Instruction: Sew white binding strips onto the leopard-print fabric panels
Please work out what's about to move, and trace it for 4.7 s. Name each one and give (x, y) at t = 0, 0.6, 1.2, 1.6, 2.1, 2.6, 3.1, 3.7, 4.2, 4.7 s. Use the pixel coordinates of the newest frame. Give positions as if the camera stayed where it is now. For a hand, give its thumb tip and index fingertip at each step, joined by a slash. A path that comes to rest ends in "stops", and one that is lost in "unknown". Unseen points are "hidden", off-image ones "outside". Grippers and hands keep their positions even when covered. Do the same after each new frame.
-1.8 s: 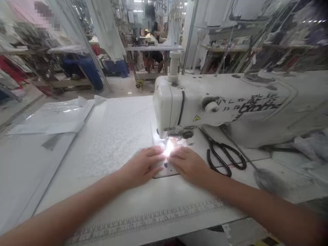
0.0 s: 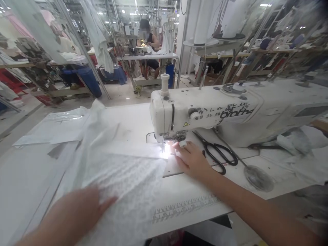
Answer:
leopard-print fabric panel with white binding: (118, 181) (123, 196) (125, 202) (124, 199) (125, 191) (124, 193) (121, 193) outside outside outside
black scissors: (211, 148) (211, 148) (211, 148) (211, 148) (211, 148) (211, 149) (218, 156) outside outside outside
right hand: (178, 156)/(172, 149) (176, 162)/(171, 156) (175, 167)/(169, 158) (173, 172)/(167, 161) (172, 167)/(168, 154) (216, 159)/(216, 154) (221, 171)/(223, 171) outside outside outside

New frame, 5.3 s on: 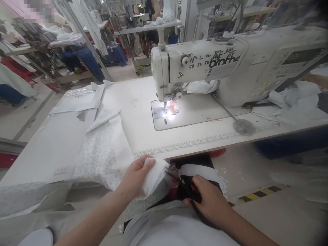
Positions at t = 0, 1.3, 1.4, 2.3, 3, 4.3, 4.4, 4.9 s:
leopard-print fabric panel with white binding: hidden hidden (104, 153) hidden hidden hidden hidden outside
black scissors: (189, 187) (190, 179) (191, 150) (207, 107) stops
left hand: (157, 158)/(156, 163) (159, 157)/(159, 164) (152, 141)/(153, 141) (157, 142)/(161, 136) (158, 168)/(160, 164) (104, 226)/(108, 218) (104, 226)/(108, 218) (145, 194)/(147, 189)
right hand: (189, 197)/(196, 193) (184, 186)/(196, 188) (189, 159)/(199, 158) (172, 153)/(167, 139) (168, 171)/(165, 174) unknown

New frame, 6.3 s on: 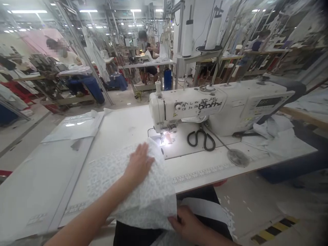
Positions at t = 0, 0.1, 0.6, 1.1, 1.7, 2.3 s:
leopard-print fabric panel with small patch: (133, 184) (141, 194) (134, 184) (138, 178) (128, 187) (128, 187)
white binding strip: (205, 208) (205, 208) (205, 208) (195, 209) (164, 203) (167, 180)
left hand: (155, 165)/(153, 152) (162, 179)/(166, 161) (163, 167)/(162, 152) (141, 175)/(140, 160) (159, 177)/(164, 169) (169, 158)/(170, 158)
right hand: (171, 224)/(168, 228) (172, 231)/(166, 230) (172, 223)/(164, 221) (203, 210)/(202, 209) outside/(172, 237) (174, 212)/(173, 192)

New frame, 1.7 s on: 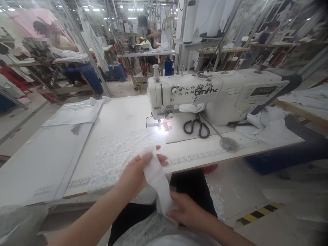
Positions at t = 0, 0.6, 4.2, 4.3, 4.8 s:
leopard-print fabric panel with small patch: (126, 161) (126, 161) (129, 155) (130, 155) (131, 150)
white binding strip: (159, 181) (162, 160) (162, 161) (162, 160) (163, 156)
left hand: (153, 153)/(159, 148) (163, 136)/(164, 137) (160, 139)/(160, 130) (159, 134)/(159, 126) (146, 145)/(144, 135)
right hand: (169, 212)/(164, 205) (166, 183)/(166, 168) (166, 183)/(161, 186) (167, 183)/(162, 187) (174, 191)/(175, 199)

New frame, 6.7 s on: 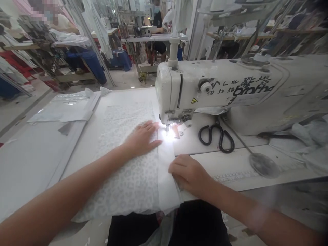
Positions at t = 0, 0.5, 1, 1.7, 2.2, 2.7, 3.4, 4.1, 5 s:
leopard-print fabric panel with small patch: (123, 161) (121, 149) (130, 155) (131, 155) (131, 156) (131, 156) (127, 153) (130, 142) (128, 127)
white binding strip: (166, 164) (166, 160) (169, 166) (172, 168) (172, 169) (173, 169) (171, 172) (166, 156) (160, 127)
left hand: (161, 141)/(161, 129) (164, 156)/(168, 140) (157, 223)/(176, 212) (172, 238)/(185, 236) (177, 239)/(186, 237) (180, 237)/(185, 237) (158, 173)/(163, 160) (162, 159)/(165, 146) (162, 137)/(162, 131)
right hand: (174, 170)/(172, 179) (182, 201)/(169, 199) (180, 222)/(176, 224) (187, 238)/outside (193, 235)/outside (195, 238)/(190, 237) (190, 234)/(182, 238) (181, 189)/(175, 199) (170, 141)/(169, 148)

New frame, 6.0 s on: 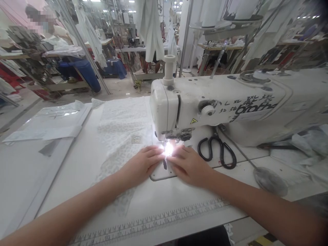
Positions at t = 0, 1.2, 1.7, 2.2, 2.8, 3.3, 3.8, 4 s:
leopard-print fabric panel with small patch: (123, 147) (124, 139) (93, 157) (39, 187) (78, 158) (82, 160) (82, 155) (82, 157)
white binding strip: (158, 142) (158, 138) (129, 165) (80, 212) (99, 177) (106, 172) (107, 166) (105, 167)
left hand: (160, 162)/(169, 158) (158, 152)/(165, 149) unknown
right hand: (174, 165)/(168, 161) (178, 157)/(173, 154) (156, 184)/(142, 180) outside/(121, 190) (172, 173)/(167, 157) (172, 173)/(168, 157) (171, 175)/(167, 156) (172, 176)/(168, 156)

